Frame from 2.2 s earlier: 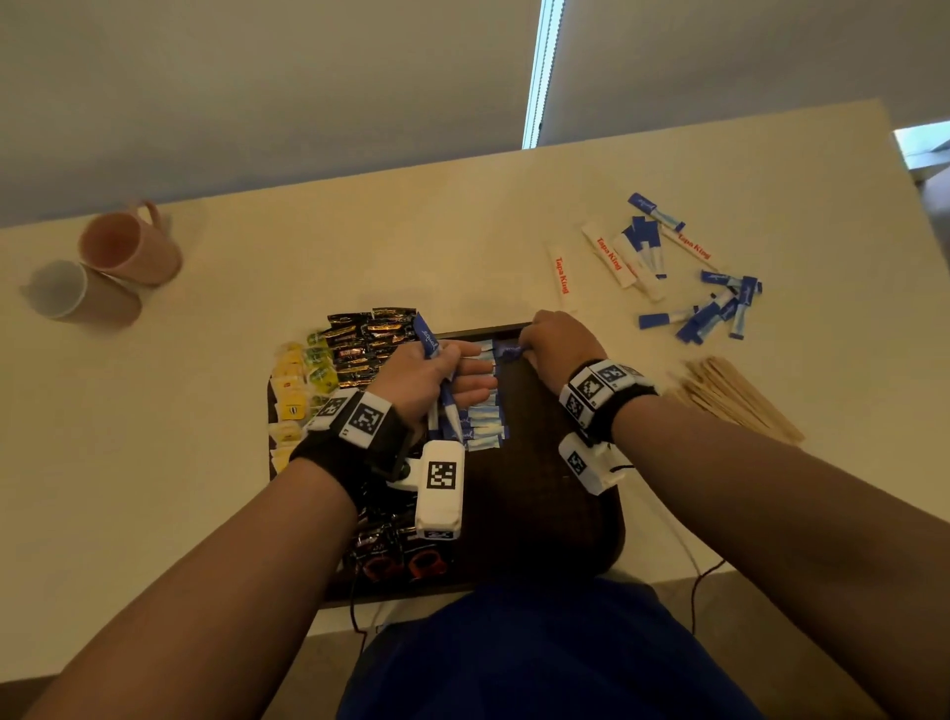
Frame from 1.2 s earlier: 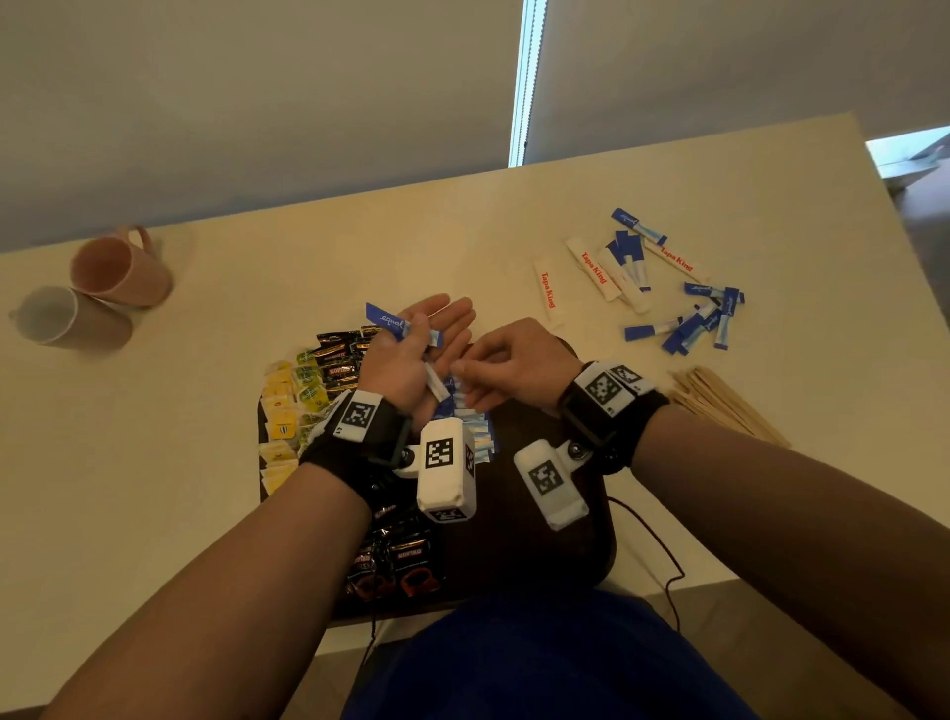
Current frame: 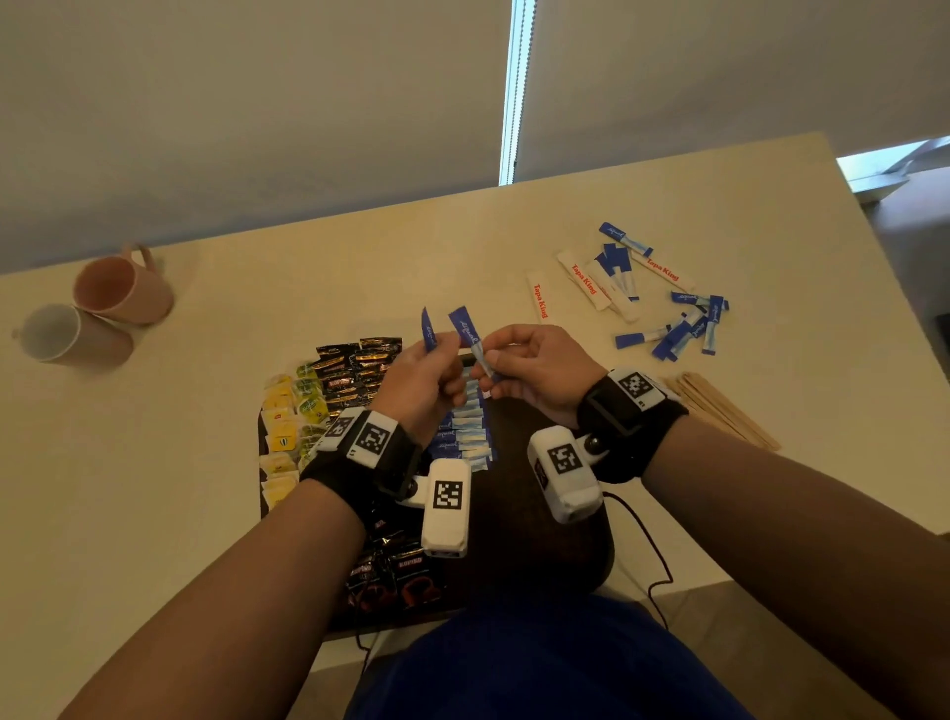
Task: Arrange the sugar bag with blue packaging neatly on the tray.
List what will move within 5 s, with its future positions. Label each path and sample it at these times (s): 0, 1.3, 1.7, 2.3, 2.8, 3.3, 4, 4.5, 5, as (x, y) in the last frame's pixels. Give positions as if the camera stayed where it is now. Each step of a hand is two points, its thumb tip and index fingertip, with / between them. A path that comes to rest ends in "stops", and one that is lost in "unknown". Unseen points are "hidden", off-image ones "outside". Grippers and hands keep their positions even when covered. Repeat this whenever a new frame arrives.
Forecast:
blue sugar sachet: (471, 338) (490, 387) (490, 387) (490, 387) (490, 387) (490, 387) (481, 353) (460, 350) (463, 359)
blue sugar sachet: (429, 336) (470, 344) (463, 348) (507, 397) (506, 411) stops
left hand: (454, 335)/(466, 346) (459, 342)/(472, 358) (446, 339)/(448, 339) (439, 353)/(441, 351) (436, 355)/(440, 355) (432, 355)/(438, 354) (459, 358)/(454, 350) (450, 326)/(454, 346) (446, 368)/(456, 358)
right hand: (487, 356)/(479, 350) (472, 348)/(470, 337) (468, 354)/(472, 340) (516, 394)/(515, 387) (516, 397)/(512, 391) (510, 381)/(509, 380) (482, 351)/(485, 336) (462, 350)/(461, 347) (476, 349)/(474, 348)

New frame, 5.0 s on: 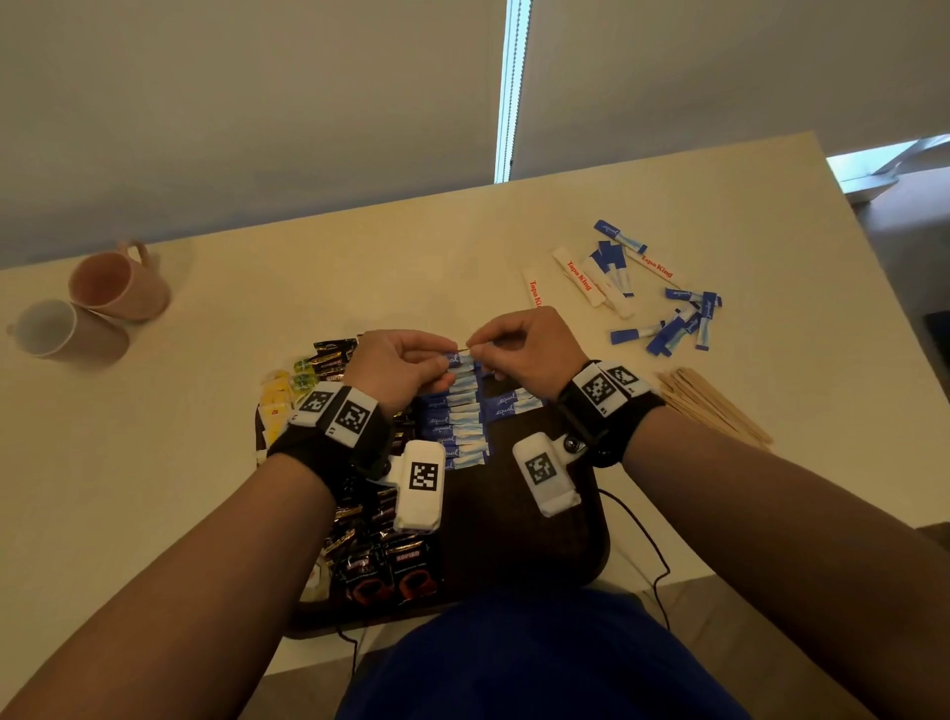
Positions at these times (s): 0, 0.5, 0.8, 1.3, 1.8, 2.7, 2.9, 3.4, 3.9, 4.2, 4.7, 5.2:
blue sugar sachet: (462, 353) (508, 379) (501, 374) (505, 372) (509, 369) (509, 369) (509, 369) hidden hidden hidden hidden hidden
bunch of blue sugar sachets: (684, 319) (684, 319) (684, 319) (684, 319) (684, 319) (666, 318) (663, 310) (468, 356) (420, 397) (430, 390) stops
left hand: (445, 363)/(454, 352) (425, 351)/(439, 352) (435, 357)/(448, 355) (436, 359)/(449, 357) (456, 354)/(472, 352) (468, 351)/(484, 350) (471, 347)/(486, 347) (457, 309)/(496, 344) (410, 342)/(451, 348) (431, 345)/(465, 348) (421, 349)/(448, 353) (421, 351)/(450, 354)
right hand: (474, 344)/(472, 343) (516, 368)/(514, 370) (515, 369)/(515, 362) (508, 400)/(505, 382) (588, 314)/(613, 303) (660, 325)/(667, 316) (658, 317)/(658, 304) (454, 366)/(455, 349) (435, 374)/(432, 349) (448, 372)/(446, 360) (510, 398)/(506, 392) (514, 413)/(517, 410)

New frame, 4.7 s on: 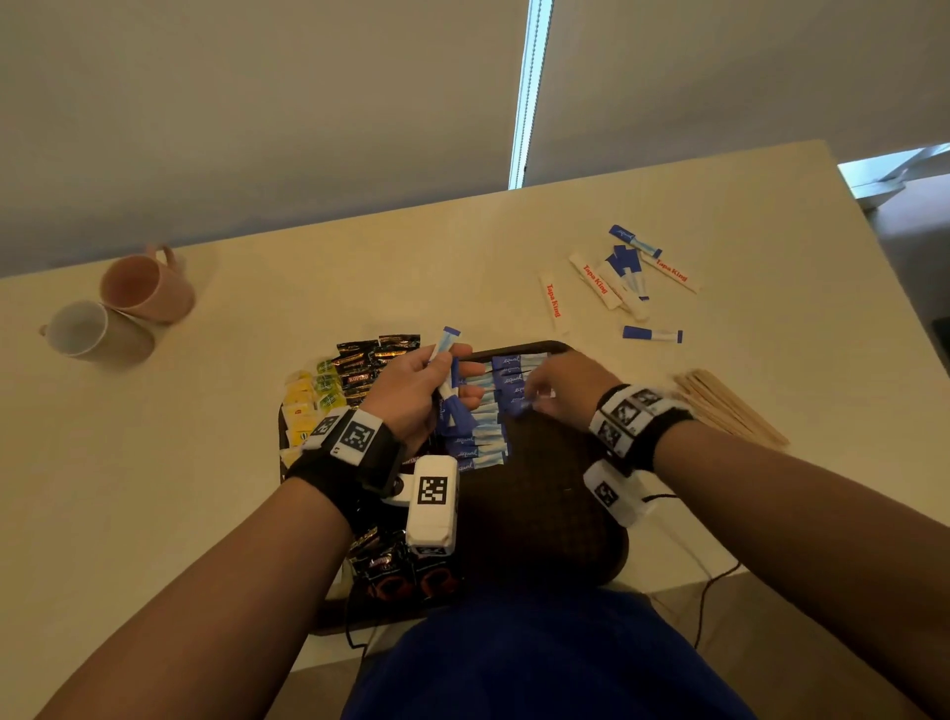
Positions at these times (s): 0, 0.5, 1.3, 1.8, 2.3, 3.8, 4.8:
bunch of blue sugar sachets: (450, 383) (453, 387) (449, 386) (451, 389) (441, 379) (437, 440) (448, 373)
blue sugar sachet: hidden hidden hidden hidden (491, 335) (517, 419) hidden
left hand: (444, 349)/(470, 353) (445, 351)/(472, 354) (439, 351)/(466, 354) (443, 352)/(470, 356) (458, 375)/(472, 378) (454, 368)/(473, 382) (440, 344)/(446, 330)
right hand: (529, 398)/(524, 392) (532, 413)/(534, 411) (531, 411)/(532, 410) (500, 368)/(507, 368) (484, 334)/(487, 334) (528, 410)/(528, 413) (454, 398)/(461, 396)

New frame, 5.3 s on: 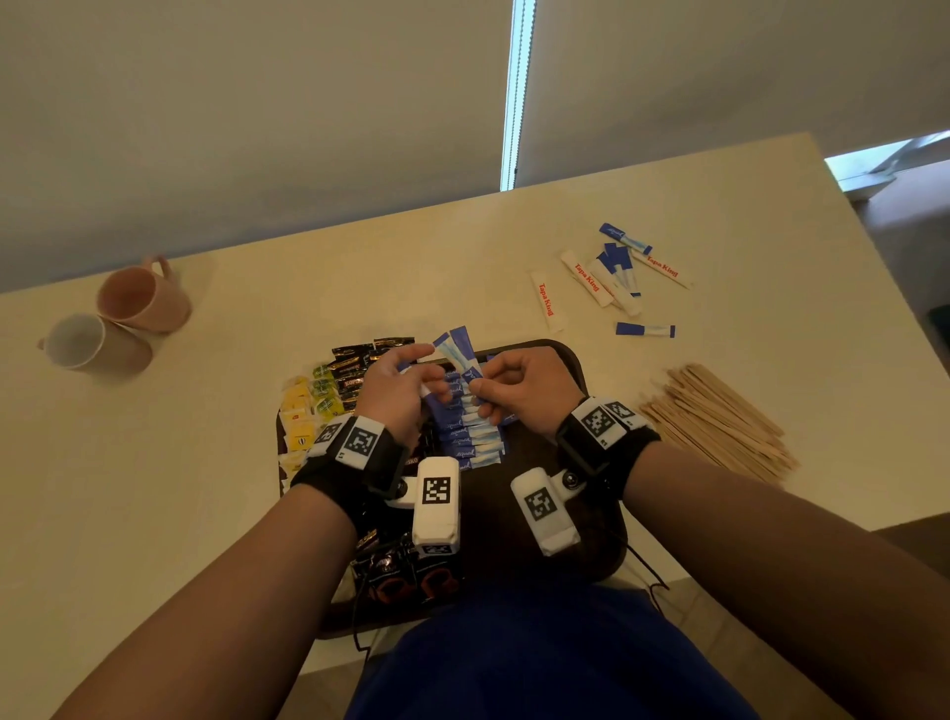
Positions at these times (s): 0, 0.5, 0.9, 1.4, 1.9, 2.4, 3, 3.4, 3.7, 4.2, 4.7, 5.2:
bunch of blue sugar sachets: (450, 359) (430, 350) (419, 350) hidden hidden hidden hidden hidden hidden hidden hidden hidden
blue sugar sachet: (468, 353) (466, 352) (483, 352) (481, 375) (481, 382) (530, 435) (525, 442) (522, 440) (524, 435) (519, 430) stops
blue sugar sachet: hidden hidden hidden hidden hidden (424, 385) (424, 385) (423, 387) (427, 388) (429, 387) (451, 370) (454, 382)
left hand: (426, 371)/(432, 349) (446, 348)/(445, 357) (440, 351)/(442, 371) (478, 379)/(471, 385) (487, 398)/(473, 396) (470, 379)/(461, 376) (469, 377)/(463, 373) (469, 381)/(462, 375) (472, 384)/(466, 379) (460, 379)/(464, 382) (449, 356)/(466, 353) (441, 366)/(444, 374)
right hand: (473, 384)/(476, 385) (483, 373)/(482, 369) (507, 353)/(496, 348) (487, 368)/(484, 354) (482, 380)/(482, 373) (548, 410)/(558, 415) (533, 433)/(528, 429) (535, 433)/(537, 432) (529, 415)/(530, 408) (535, 429)/(533, 426) (495, 365)/(487, 390) (472, 384)/(465, 375)

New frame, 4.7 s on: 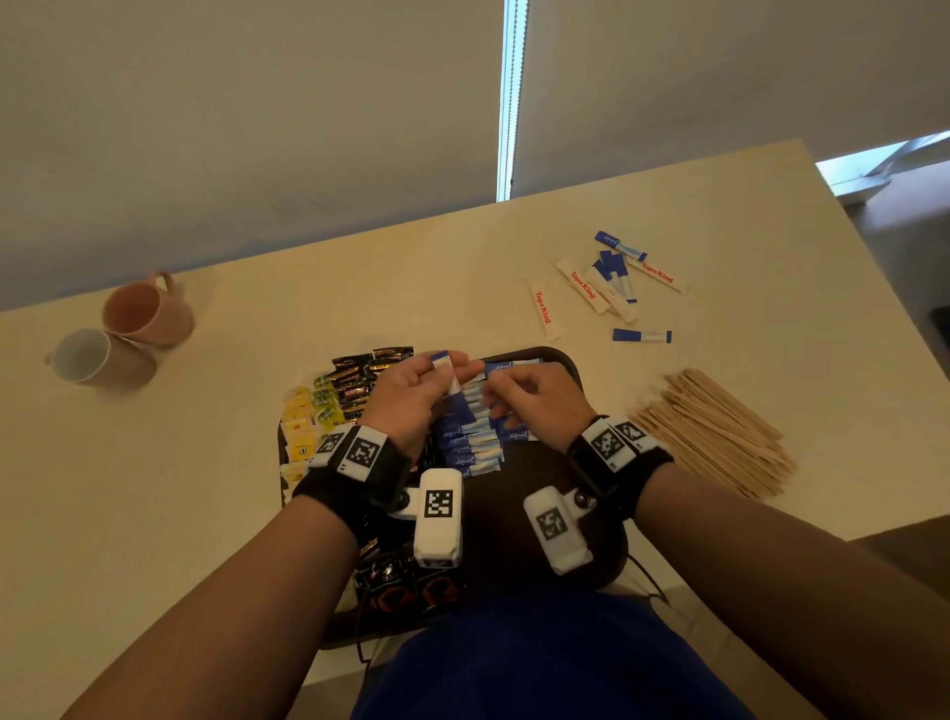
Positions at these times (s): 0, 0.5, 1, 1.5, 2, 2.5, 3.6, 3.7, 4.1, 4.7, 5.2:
blue sugar sachet: (448, 379) (451, 390) (457, 391) (470, 392) (519, 440) (522, 445) (540, 423) (540, 423) (540, 423) hidden hidden
bunch of blue sugar sachets: (613, 270) (613, 270) (613, 270) (613, 270) (613, 270) (613, 270) (617, 261) (613, 260) (617, 263) (513, 327) (425, 428)
left hand: (447, 365)/(463, 361) (439, 374)/(442, 382) (463, 384)/(440, 384) (464, 398)/(465, 392) (456, 393)/(457, 386) (453, 393)/(456, 390) (484, 370)/(490, 369) (487, 367)/(494, 366) (493, 367)/(502, 366) (511, 356)/(516, 355) (426, 401)/(425, 402)
right hand: (492, 372)/(485, 397) (470, 392)/(463, 383) (467, 385)/(460, 374) (491, 393)/(495, 382) (528, 439)/(525, 436) (544, 442)/(544, 441) (614, 283)/(635, 282) (606, 278)/(627, 276) (613, 289)/(632, 274) (517, 357)/(529, 364) (536, 422)/(549, 438)

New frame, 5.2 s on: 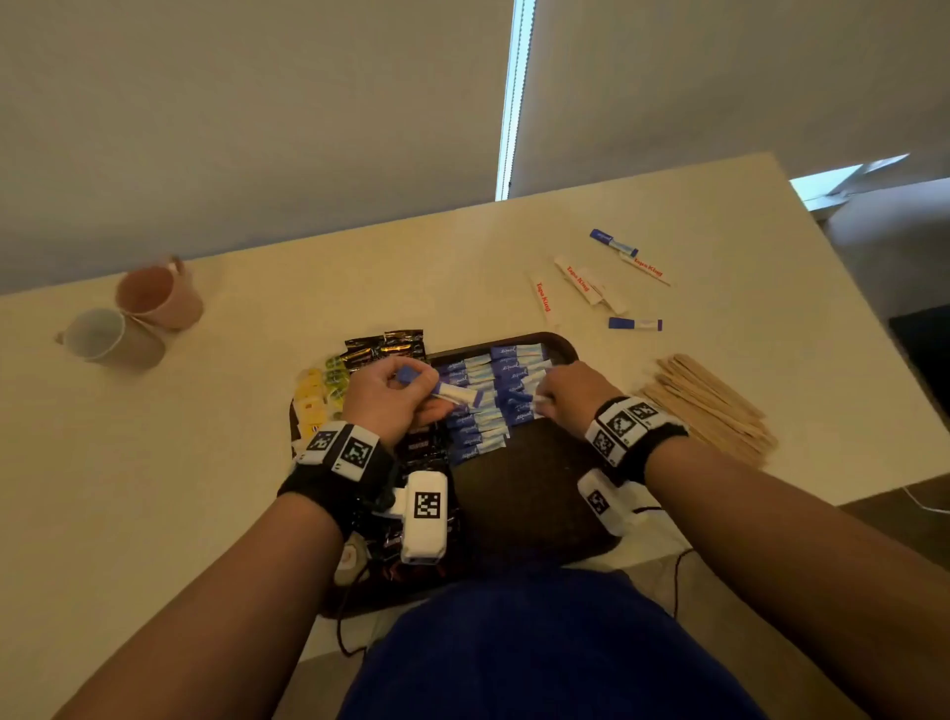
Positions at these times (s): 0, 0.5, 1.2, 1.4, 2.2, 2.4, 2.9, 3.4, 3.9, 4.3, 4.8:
bunch of blue sugar sachets: (441, 387) (454, 387) (456, 387) (454, 387) (459, 377) (456, 372) (446, 371) (446, 374) (444, 374) (442, 374) (463, 376)
blue sugar sachet: (531, 407) (537, 438) (536, 445) (535, 446) (529, 426) (529, 426) (529, 426) (529, 426) (529, 426) hidden hidden
blue sugar sachet: hidden hidden hidden hidden hidden hidden (500, 396) (534, 457) (531, 459) (532, 435) (527, 433)
right hand: (534, 400)/(547, 414) (551, 443)/(551, 423) (550, 428)/(543, 421) (546, 432)/(543, 423) (492, 373)/(499, 396) (476, 366)/(472, 380) (520, 399)/(519, 395) (554, 453)/(548, 444) (545, 460)/(536, 454) (538, 435)/(534, 426) (516, 410)/(520, 407)

